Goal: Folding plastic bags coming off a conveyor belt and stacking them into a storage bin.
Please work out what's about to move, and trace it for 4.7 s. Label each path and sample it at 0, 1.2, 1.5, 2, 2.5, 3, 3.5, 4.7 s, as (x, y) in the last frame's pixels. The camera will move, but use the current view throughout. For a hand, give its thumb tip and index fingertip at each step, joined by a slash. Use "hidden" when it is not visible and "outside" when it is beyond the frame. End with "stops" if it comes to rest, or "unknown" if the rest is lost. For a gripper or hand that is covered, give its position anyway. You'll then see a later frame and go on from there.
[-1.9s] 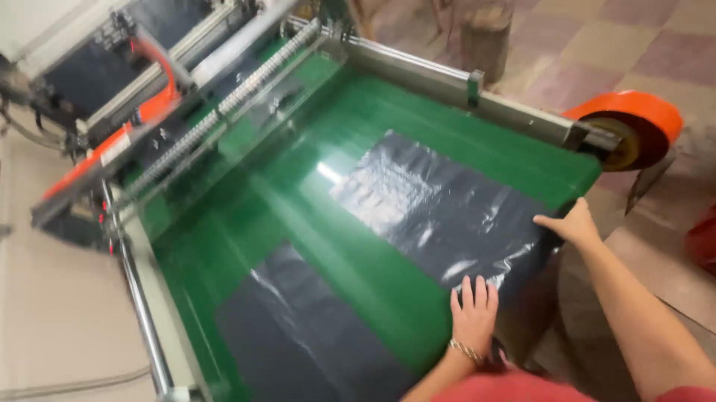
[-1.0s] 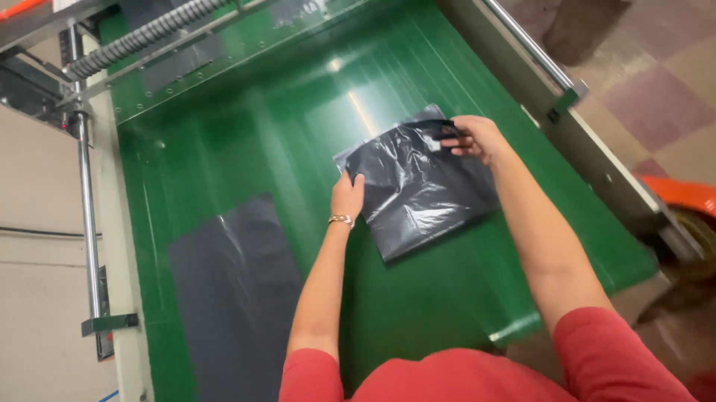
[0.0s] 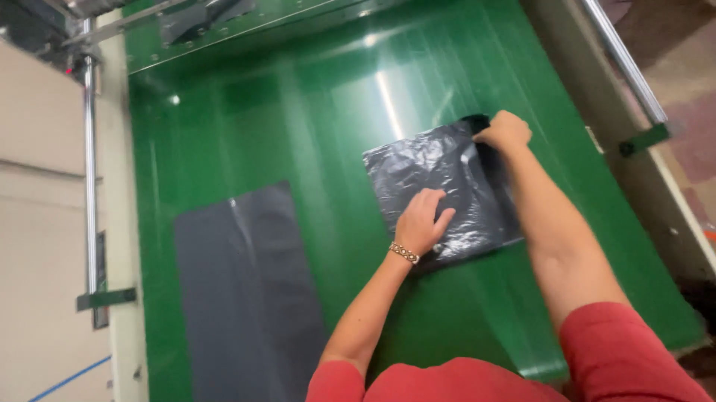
black plastic bag: (444, 192) (461, 226) (464, 226) (476, 258) (499, 244) (486, 237) stops
black plastic bag: (248, 296) (248, 296) (248, 296) (248, 296) (248, 296) (255, 312) (259, 311) (276, 237)
left hand: (450, 208)/(441, 195) (477, 244)/(459, 208) (438, 276)/(426, 239) (463, 259)/(454, 273) (466, 238)/(451, 229) (302, 390)/(284, 363) (240, 385)/(253, 375) (227, 255)/(213, 246)
right hand: (474, 142)/(498, 126) (435, 217)/(439, 186) (496, 197)/(515, 164) (467, 303)/(457, 286) (521, 263)/(521, 260) outside outside (280, 192)/(288, 173)

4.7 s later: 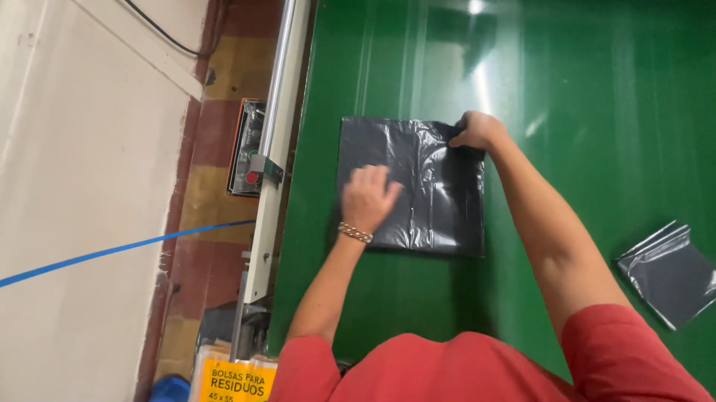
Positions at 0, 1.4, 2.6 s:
black plastic bag: (413, 185) (435, 268) (635, 304)
left hand: (397, 186)/(385, 171) (409, 245)/(408, 266) (596, 262)/(581, 244)
right hand: (450, 142)/(461, 125) (420, 294)/(417, 285) (588, 299)/(622, 281)

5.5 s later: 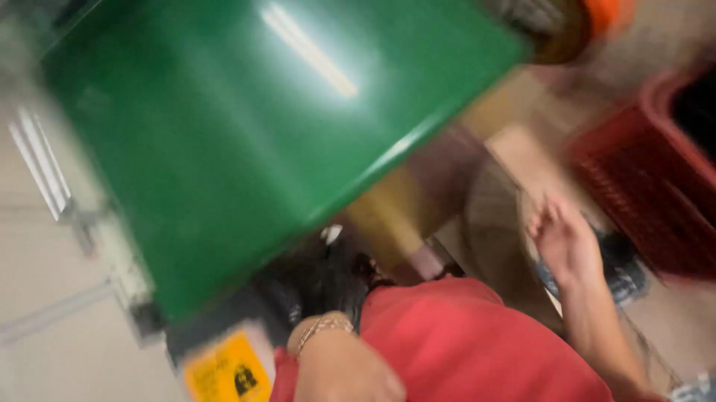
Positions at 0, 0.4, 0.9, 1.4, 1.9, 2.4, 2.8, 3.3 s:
left hand: outside (134, 309)/(170, 286) (127, 212)/(101, 215) (121, 204)/(106, 210) (131, 205)/(116, 218) (131, 200)/(105, 208) (125, 212)/(103, 223) (127, 206)/(99, 212)
right hand: (561, 211)/(551, 200) (413, 191)/(409, 188) (354, 189)/(354, 187) (355, 179)/(353, 176) (362, 181)/(361, 177) (372, 184)/(370, 183) (397, 208)/(398, 205) (431, 241)/(433, 237)

